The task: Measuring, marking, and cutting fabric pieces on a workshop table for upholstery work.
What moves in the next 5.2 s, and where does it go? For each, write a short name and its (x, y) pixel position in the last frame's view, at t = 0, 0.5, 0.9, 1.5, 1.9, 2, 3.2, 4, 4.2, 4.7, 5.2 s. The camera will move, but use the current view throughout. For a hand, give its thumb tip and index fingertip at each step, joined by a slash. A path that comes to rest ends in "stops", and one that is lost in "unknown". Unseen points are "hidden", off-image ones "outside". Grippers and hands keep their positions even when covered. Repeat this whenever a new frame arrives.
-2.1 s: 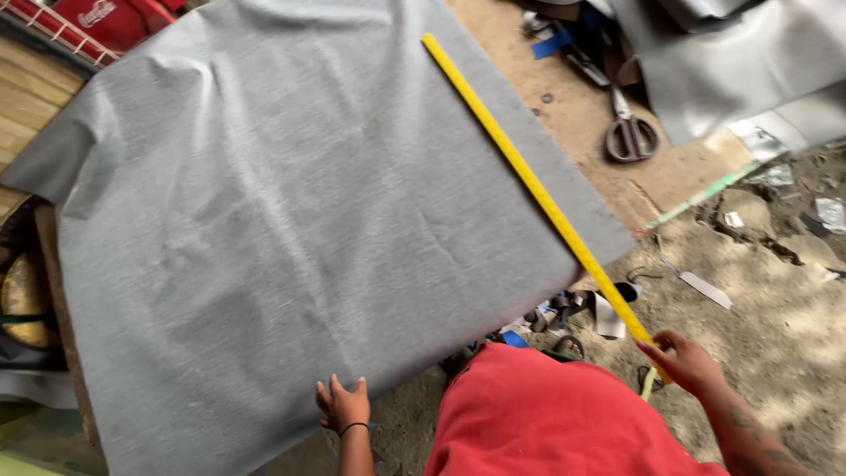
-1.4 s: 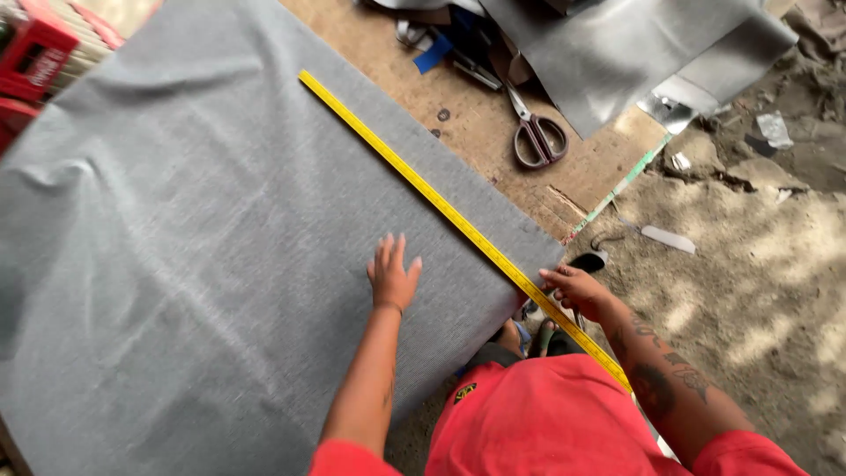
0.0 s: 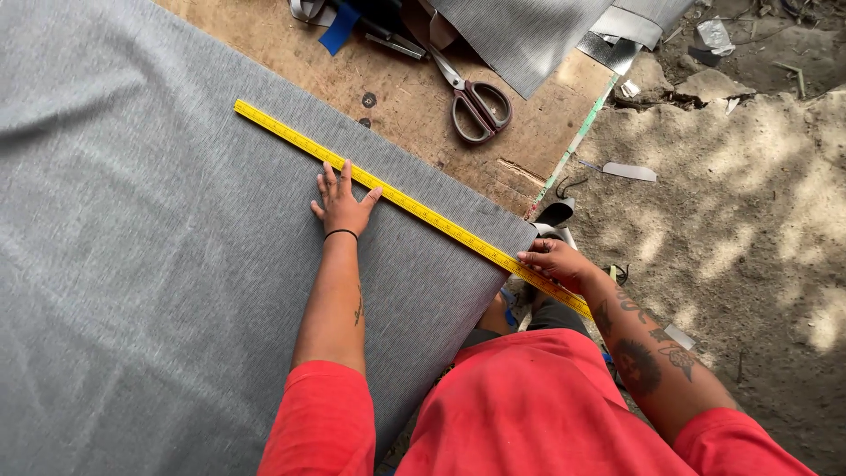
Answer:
long yellow ruler: (416, 208) (415, 207) (415, 207) (436, 222) (403, 205) (393, 199) (366, 177) (365, 176) (365, 176) (382, 185) (410, 234)
marking pen: (543, 247) (544, 247) (546, 244) (580, 205) (422, 83) (379, 69) (221, 67) (230, 61) (231, 65) (458, 187) hidden
left hand: (381, 188)/(346, 160) (379, 186)/(344, 159) (381, 184)/(342, 159) (380, 185)/(345, 162) (378, 184)/(344, 159) (378, 183)/(344, 157) (377, 182)/(353, 157) (375, 181)/(351, 156) (374, 180)/(351, 156) (379, 179)/(352, 152) (367, 233)/(336, 208)
right hand: (515, 256)/(521, 256) (517, 260)/(521, 261) (521, 252)/(526, 261) (619, 151)/(576, 181) (449, 78)/(437, 81) (397, 86)/(392, 74) (216, 77)/(218, 79) (222, 72)/(224, 74) (222, 75)/(224, 80) (442, 180)/(437, 186) (571, 318)/(581, 325)

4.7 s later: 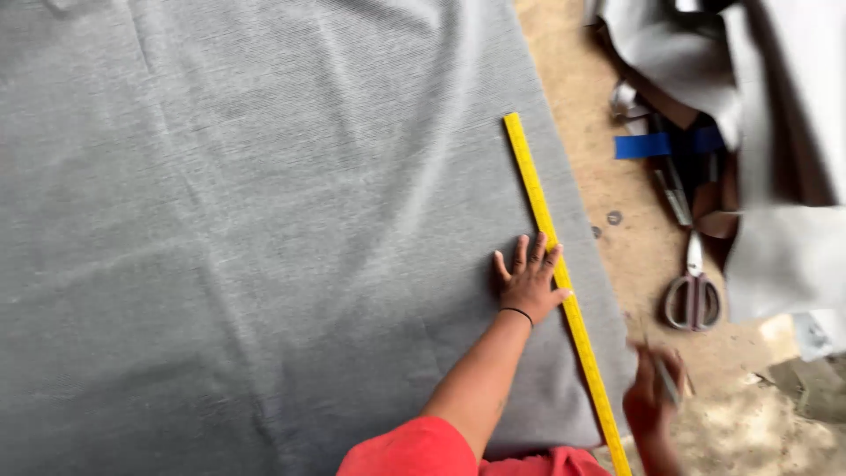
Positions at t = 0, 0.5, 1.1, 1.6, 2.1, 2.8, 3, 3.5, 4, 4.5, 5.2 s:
long yellow ruler: (567, 296) (538, 341) (480, 450) (456, 454) (379, 432) (374, 420) (376, 416) (378, 408) (376, 407) (379, 404) (373, 379)
marking pen: (664, 374) hidden hidden hidden hidden outside outside outside outside outside (433, 356)
left hand: (571, 291)/(559, 246) (532, 331)/(515, 284) (351, 461)/(308, 404) (340, 439)/(313, 403) (356, 351)/(343, 309) (366, 359)/(347, 315) (367, 354)/(348, 310) (370, 347)/(350, 303) (369, 347)/(351, 305) (372, 349)/(353, 309) (377, 351)/(356, 306)
right hand: (647, 352)/(637, 352) outside outside outside outside outside outside outside outside outside (420, 345)/(424, 338)

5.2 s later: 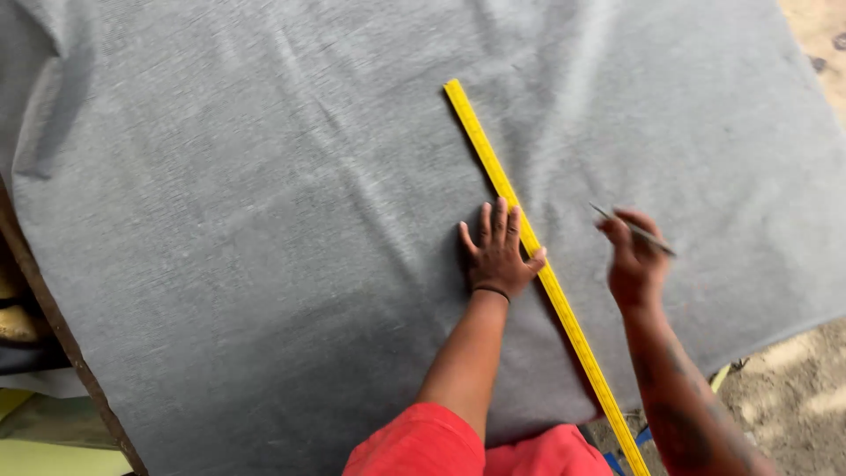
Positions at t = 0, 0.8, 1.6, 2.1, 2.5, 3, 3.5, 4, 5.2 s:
long yellow ruler: (547, 279) (528, 244) (533, 253) (528, 308) (425, 440) (375, 437) (355, 416) (351, 407) (357, 413)
marking pen: (634, 230) (481, 68) (577, 147) hidden hidden hidden outside outside outside
left hand: (544, 250)/(514, 205) (539, 250)/(515, 207) (538, 250)/(516, 206) (520, 278)/(492, 232) (395, 404)/(363, 365) (351, 402)/(322, 347) (347, 398)/(321, 348) (339, 376)/(318, 342) (343, 373)/(321, 345)
right hand: (615, 222)/(617, 214) (462, 69)/(464, 72) (557, 134)/(561, 131) outside outside outside outside outside outside

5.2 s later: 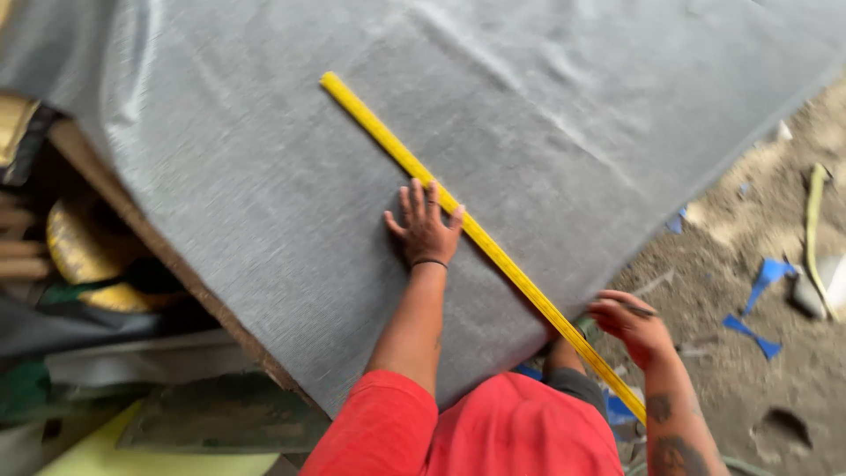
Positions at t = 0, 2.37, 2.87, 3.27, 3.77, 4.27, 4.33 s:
long yellow ruler: (486, 243) (478, 245) (400, 383) (380, 401) (333, 382) (319, 355) (318, 359)
marking pen: (632, 308) hidden hidden hidden hidden (444, 451) (438, 451)
left hand: (460, 211)/(433, 182) (456, 213)/(430, 188) (395, 377)/(370, 351) (366, 392)/(338, 362) (304, 350)/(280, 316) (312, 346)/(278, 317) (311, 345)/(277, 317)

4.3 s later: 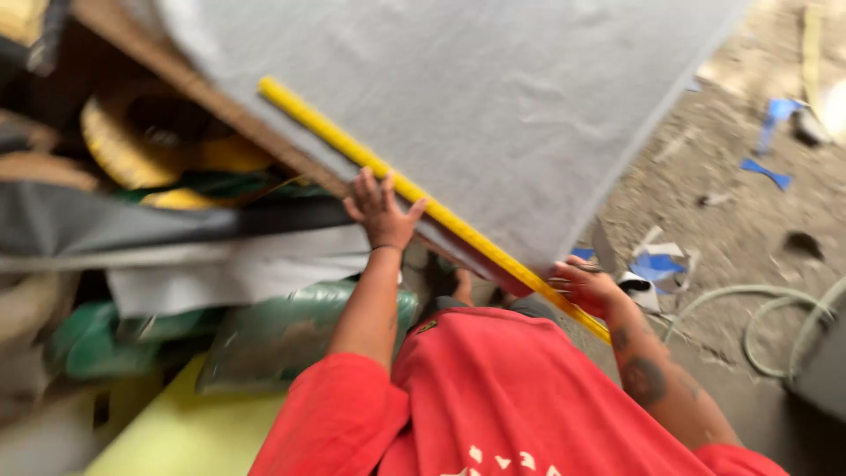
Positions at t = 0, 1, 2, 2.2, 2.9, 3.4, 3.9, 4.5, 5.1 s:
long yellow ruler: (439, 213) (448, 209) (443, 207) (445, 207) (412, 183) (386, 166) (382, 164) (381, 163) (390, 166)
marking pen: (582, 267) (577, 276) (573, 280) (574, 279) (580, 144) (311, 36) (293, 46) (290, 48) (322, 20)
left hand: (426, 204)/(391, 175) (431, 204)/(405, 171) (381, 151)/(344, 130) (384, 152)/(347, 131) (385, 143)/(345, 124) (379, 146)/(340, 125) (378, 146)/(339, 127) (375, 145)/(335, 124) (376, 140)/(337, 120)
right hand: (555, 268)/(557, 268) (546, 293)/(542, 271) (544, 298)/(541, 274) (545, 296)/(540, 271) (560, 137)/(557, 130) (293, 44)/(299, 45) (281, 55)/(285, 58) (277, 53)/(279, 54) (310, 27)/(309, 23)

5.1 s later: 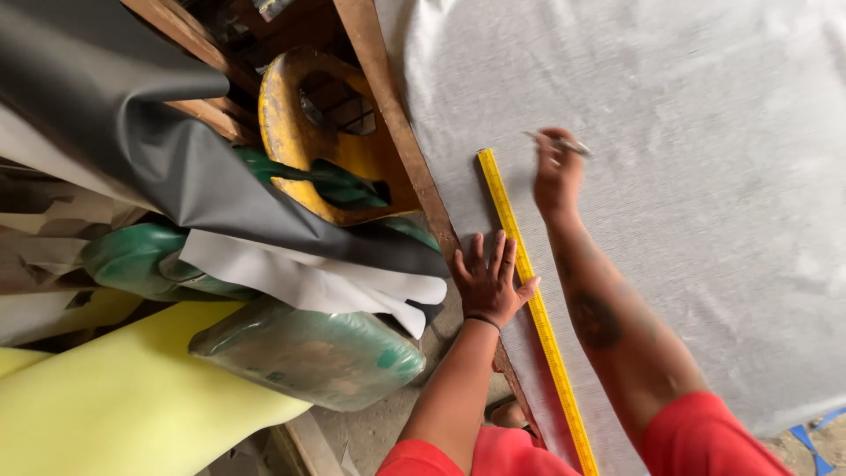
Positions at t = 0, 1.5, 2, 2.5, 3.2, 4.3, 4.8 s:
long yellow ruler: (538, 312) hidden hidden outside outside outside outside
marking pen: (560, 143) hidden hidden outside outside outside outside
left hand: (536, 274)/(514, 238) (741, 407)/(708, 369) outside outside outside outside outside

